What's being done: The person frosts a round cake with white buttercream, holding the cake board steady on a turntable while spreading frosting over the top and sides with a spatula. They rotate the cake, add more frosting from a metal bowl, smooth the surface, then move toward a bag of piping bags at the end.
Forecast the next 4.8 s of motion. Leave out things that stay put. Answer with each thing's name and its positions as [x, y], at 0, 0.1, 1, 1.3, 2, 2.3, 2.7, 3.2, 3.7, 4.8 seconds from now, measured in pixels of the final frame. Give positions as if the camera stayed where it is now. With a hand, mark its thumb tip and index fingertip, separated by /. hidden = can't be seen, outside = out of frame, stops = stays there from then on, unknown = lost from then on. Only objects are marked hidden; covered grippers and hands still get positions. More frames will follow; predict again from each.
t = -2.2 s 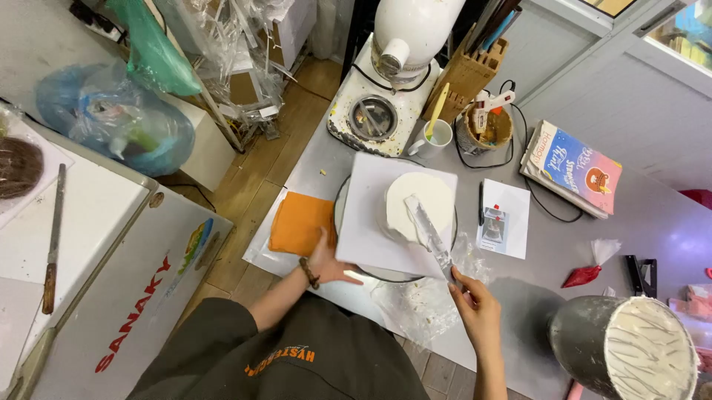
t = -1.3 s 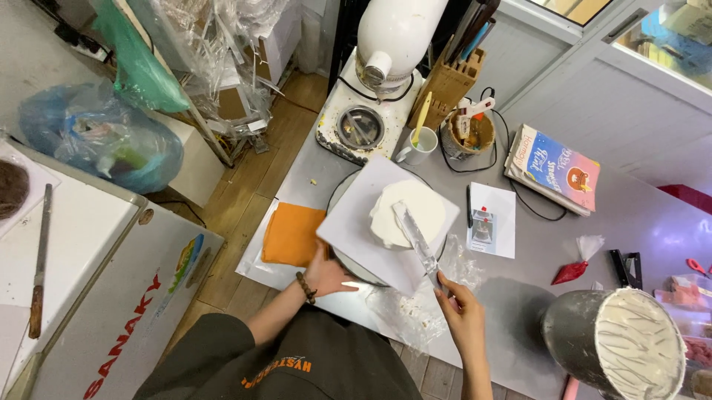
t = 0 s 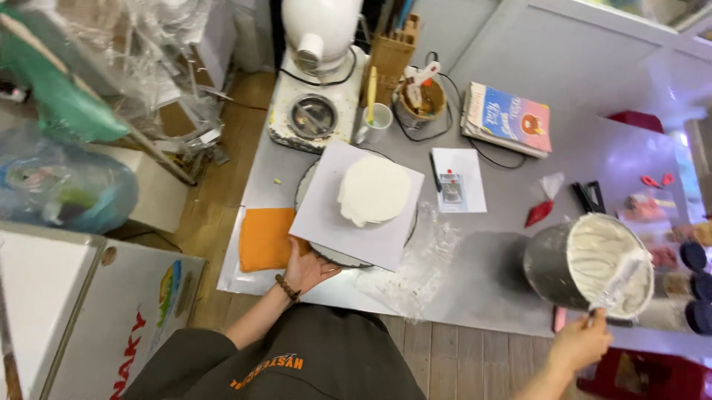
frosted cake on white square board: [365, 198] [365, 196] [357, 196] [357, 197] [357, 200] [356, 201] [355, 200] [353, 200] [355, 201] [381, 201]
icing spatula with pink handle: [606, 297] [591, 304] [591, 363] [708, 359] [620, 279] [621, 282] [666, 288] [615, 281] [645, 287] [614, 222]
round gray cake turntable: [356, 209] [356, 206] [354, 204] [355, 207] [358, 212] [359, 213] [358, 213] [356, 213] [358, 213] [371, 213]
left hand: [288, 235]/[331, 245] [303, 235]/[340, 249] [302, 264]/[330, 263] unknown
right hand: [579, 316]/[593, 308] [569, 328]/[582, 320] [591, 379]/[579, 383] outside [623, 279]/[627, 279] [622, 281]/[626, 293] [680, 298]/[670, 299] [616, 282]/[622, 285] [655, 294]/[651, 295] [629, 253]/[613, 237]

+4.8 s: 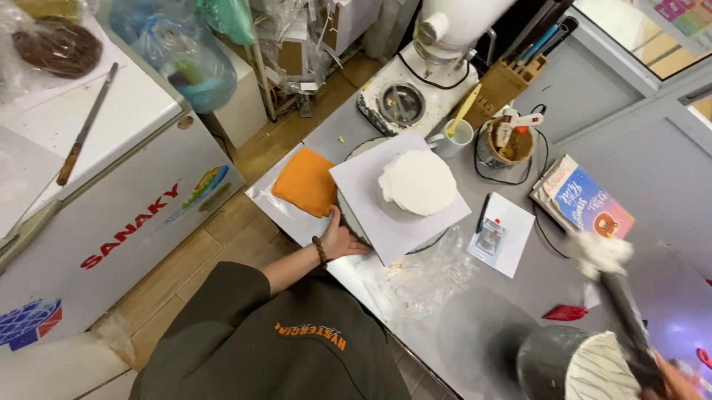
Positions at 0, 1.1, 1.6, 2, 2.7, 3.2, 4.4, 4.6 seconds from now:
frosted cake on white square board: [408, 191] [393, 186] [394, 182] [397, 181] [396, 182] [394, 182] [392, 175] [391, 171]
icing spatula with pink handle: [629, 328] [394, 152] [386, 143] [410, 118] [399, 143] [393, 160] [390, 154] [393, 160]
round gray cake turntable: [394, 197] [384, 188] stops
left hand: [331, 205]/[368, 225] [306, 186]/[337, 204] [309, 186]/[341, 208] [314, 188]/[346, 215] [299, 176]/[335, 195] [295, 167]/[330, 189] [286, 161]/[323, 175] [293, 167]/[330, 188]
right hand: [628, 368]/[620, 342] [409, 142]/[406, 148] [400, 145]/[392, 143] [404, 123]/[409, 124] [402, 142]/[406, 149] [401, 163]/[397, 159] stops

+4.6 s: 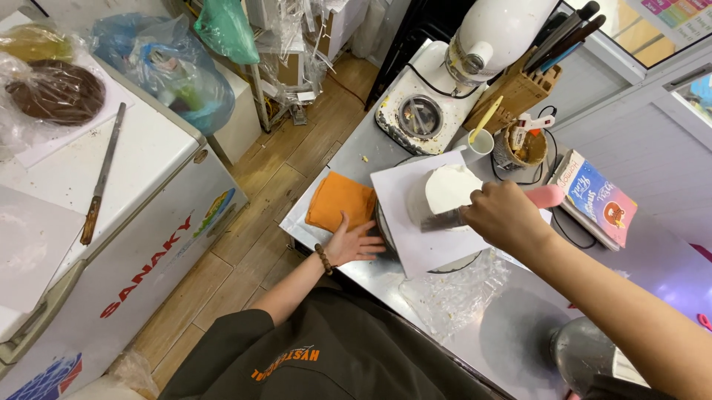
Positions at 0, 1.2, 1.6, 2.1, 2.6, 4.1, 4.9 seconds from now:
frosted cake on white square board: [439, 203] [447, 207] [448, 212] [444, 213] [446, 213] [440, 219] [437, 213]
icing spatula with pink handle: [475, 213] [477, 208] [502, 218] [470, 217] [457, 191] [444, 213] [439, 212]
left hand: [341, 210]/[374, 222] [341, 203]/[371, 211] [339, 204]/[369, 215] [339, 211]/[372, 220] [394, 237]/[381, 231] [384, 223]/[376, 213] [390, 237]/[392, 234]
right hand: [482, 216]/[479, 212] [492, 216]/[482, 211] [520, 222]/[496, 209] [483, 218]/[479, 215] [469, 190]/[475, 195] [457, 215]/[450, 216] [455, 214]/[459, 217]

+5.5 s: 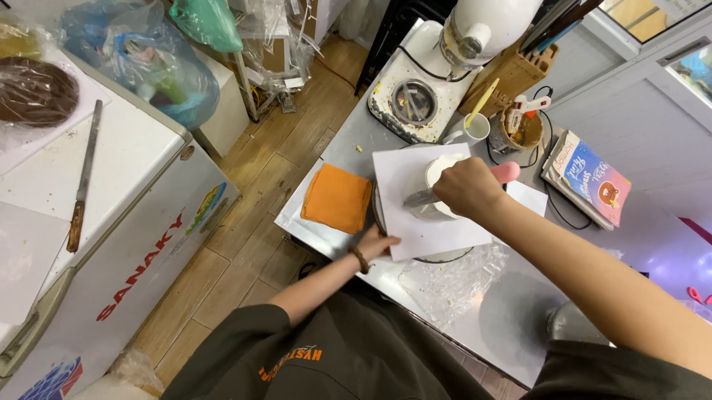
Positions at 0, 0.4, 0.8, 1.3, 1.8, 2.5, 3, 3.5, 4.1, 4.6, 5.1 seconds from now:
frosted cake on white square board: [436, 196] [437, 195] [440, 200] [438, 208] [433, 209] [436, 214] [428, 206] [431, 192] [446, 198] [439, 209] [427, 203]
icing spatula with pink handle: [443, 191] [452, 207] [452, 200] [443, 197] [438, 212] [436, 206] [435, 213] [442, 203] [457, 206] [448, 226] [435, 218]
left hand: [399, 240]/[392, 226] [379, 204]/[370, 195] [397, 228]/[387, 219] [408, 249]/[394, 233] [381, 202]/[365, 191] [391, 225]/[382, 205] [399, 241]/[397, 229] [371, 205]/[376, 201] [391, 219]/[376, 203] [368, 185]/[361, 176] [331, 188]/[364, 182]
right hand: [459, 195]/[463, 198] [474, 201]/[474, 205] [465, 200]/[469, 200] [461, 198]/[464, 202] [460, 211]/[463, 216] [453, 208]/[457, 209] [454, 212]/[458, 217] [461, 199]/[463, 202] [471, 205]/[474, 207] [462, 226]/[464, 230] [452, 219]/[453, 224]

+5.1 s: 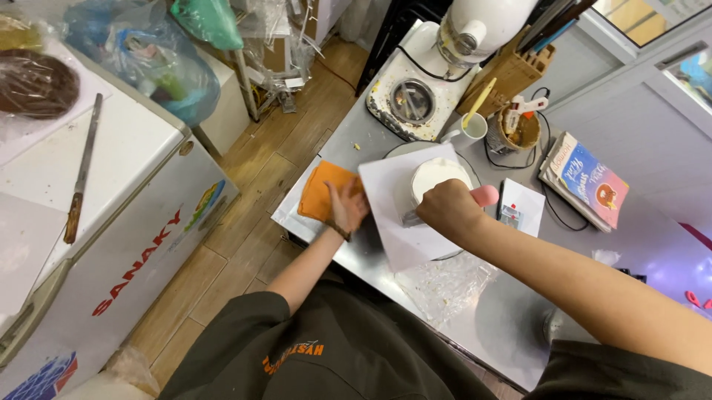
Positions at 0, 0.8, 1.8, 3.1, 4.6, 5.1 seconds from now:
frosted cake on white square board: [425, 200] [441, 196] [426, 187] [440, 185] [422, 187] [425, 180]
icing spatula with pink handle: [432, 212] [452, 210] [442, 201] outside [455, 216] [485, 190]
left hand: [329, 184]/[362, 179] [329, 181]/[363, 178] [336, 188]/[369, 205] [387, 220]/[387, 218] [352, 176]/[374, 196] [337, 162]/[361, 177]
right hand: [448, 213]/[449, 218] [469, 208]/[470, 211] [459, 199]/[460, 203] outside [447, 250]/[461, 234] [486, 223]/[493, 206]

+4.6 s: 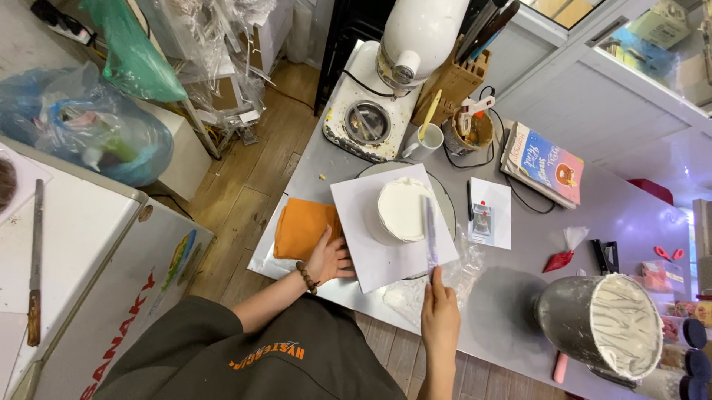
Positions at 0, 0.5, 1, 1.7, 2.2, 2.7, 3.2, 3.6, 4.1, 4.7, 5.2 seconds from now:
frosted cake on white square board: [396, 220] [397, 213] [399, 212] [407, 206] [414, 207] [418, 210] [418, 222] [413, 225] [403, 225] [398, 216] [397, 212]
icing spatula with pink handle: [432, 250] [454, 222] [458, 221] [471, 210] [486, 213] [478, 230] [478, 234] [463, 253] [459, 247] [455, 243] [453, 258]
left hand: [326, 225]/[352, 235] [309, 214]/[335, 219] [311, 225]/[333, 231] [307, 231]/[332, 224] [325, 242]/[345, 241] [331, 242]/[350, 243] [309, 239]/[332, 230] [308, 237]/[333, 232] [306, 244]/[334, 237] [303, 243]/[333, 232] [303, 240]/[332, 231]
right hand: [431, 286]/[440, 266] [462, 254]/[465, 234] [469, 264]/[465, 245] [484, 242]/[480, 226] [497, 247]/[493, 230] [489, 261]/[482, 244] [493, 264]/[487, 248] [489, 274]/[479, 257] [490, 269]/[482, 251] [487, 263]/[479, 247] [481, 285]/[477, 267]

